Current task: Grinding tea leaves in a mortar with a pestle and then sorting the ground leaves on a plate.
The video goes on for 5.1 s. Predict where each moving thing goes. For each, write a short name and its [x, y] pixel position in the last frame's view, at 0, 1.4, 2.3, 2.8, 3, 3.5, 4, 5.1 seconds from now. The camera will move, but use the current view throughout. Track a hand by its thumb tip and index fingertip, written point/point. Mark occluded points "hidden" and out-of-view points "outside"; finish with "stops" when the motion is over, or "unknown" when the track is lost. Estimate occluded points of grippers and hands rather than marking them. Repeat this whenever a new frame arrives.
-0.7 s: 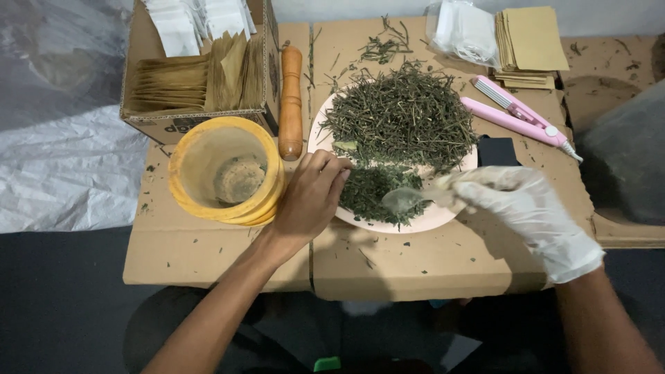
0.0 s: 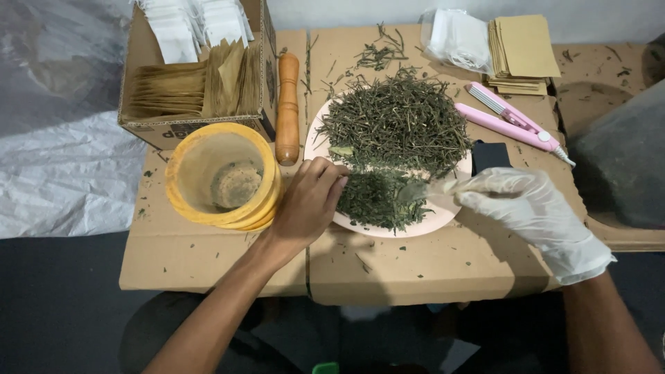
metal spoon with cream handle: [431, 190] [414, 200] [434, 194] [424, 196] [432, 194] [413, 193] [414, 189] [404, 194]
left hand: [344, 179]/[348, 173] [353, 187]/[353, 182] [352, 186]/[349, 183] [374, 202]/[378, 195] [368, 194]/[369, 186] [338, 180]/[353, 172] [325, 179]/[346, 167] [343, 184]/[345, 176]
right hand: [460, 201]/[455, 191] [444, 207]/[434, 197] [461, 194]/[453, 196] [440, 198]/[433, 197] [450, 195]/[443, 193] [433, 194]/[425, 193] [430, 197]/[427, 191] [415, 207]/[412, 201]

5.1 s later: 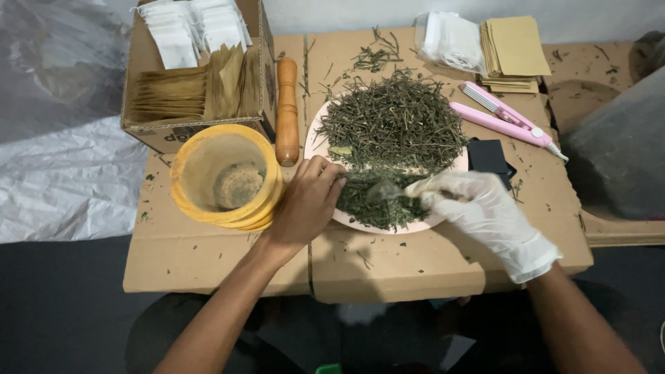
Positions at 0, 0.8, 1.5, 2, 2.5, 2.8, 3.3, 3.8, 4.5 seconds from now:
metal spoon with cream handle: [402, 191] [426, 178] [380, 189] [405, 174] [397, 175] [391, 174] [392, 179] [393, 181] [410, 167]
left hand: [342, 183]/[344, 176] [347, 182]/[348, 179] [322, 180]/[337, 167] [324, 180]/[338, 168] [325, 181]/[339, 170] [326, 180]/[339, 168] [328, 178]/[338, 169] [349, 183]/[352, 181] [353, 167]/[357, 171]
right hand: [413, 203]/[410, 198] [445, 182]/[439, 172] [401, 202]/[390, 192] [423, 193]/[414, 183] [408, 194]/[405, 181] [400, 193]/[397, 181] [407, 197]/[402, 185] [409, 196]/[403, 183] [424, 182]/[421, 170]

